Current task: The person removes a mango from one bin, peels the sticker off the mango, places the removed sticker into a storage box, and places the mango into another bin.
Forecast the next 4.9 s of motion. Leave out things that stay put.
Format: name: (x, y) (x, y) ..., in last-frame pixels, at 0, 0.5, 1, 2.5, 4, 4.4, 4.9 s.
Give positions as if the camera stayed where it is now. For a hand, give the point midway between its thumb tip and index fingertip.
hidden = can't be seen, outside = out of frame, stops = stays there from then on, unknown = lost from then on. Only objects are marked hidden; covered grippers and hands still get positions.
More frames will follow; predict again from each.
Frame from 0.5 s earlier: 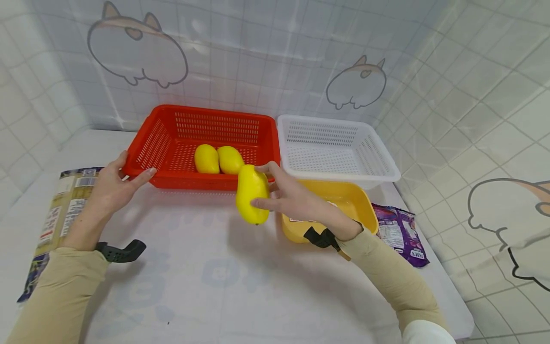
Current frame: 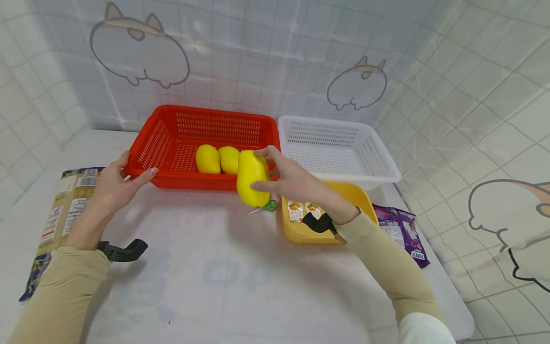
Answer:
yellow mango: (253, 178) (249, 164) (248, 156) (250, 146) (245, 158) stops
right hand: (244, 171) (239, 156) (237, 147) (239, 136) (236, 148) (232, 151) (232, 151)

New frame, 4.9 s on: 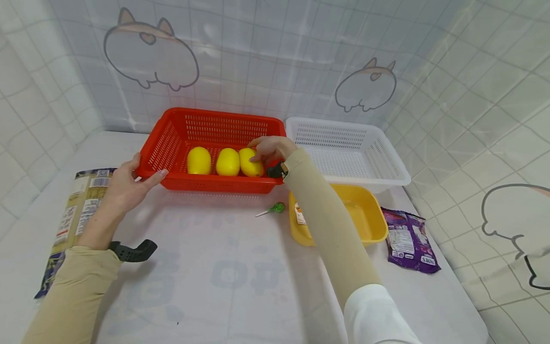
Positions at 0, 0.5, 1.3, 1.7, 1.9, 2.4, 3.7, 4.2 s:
right hand: (240, 153) (240, 154) (241, 146) (237, 142) (237, 141) (238, 142) (255, 154) (274, 166)

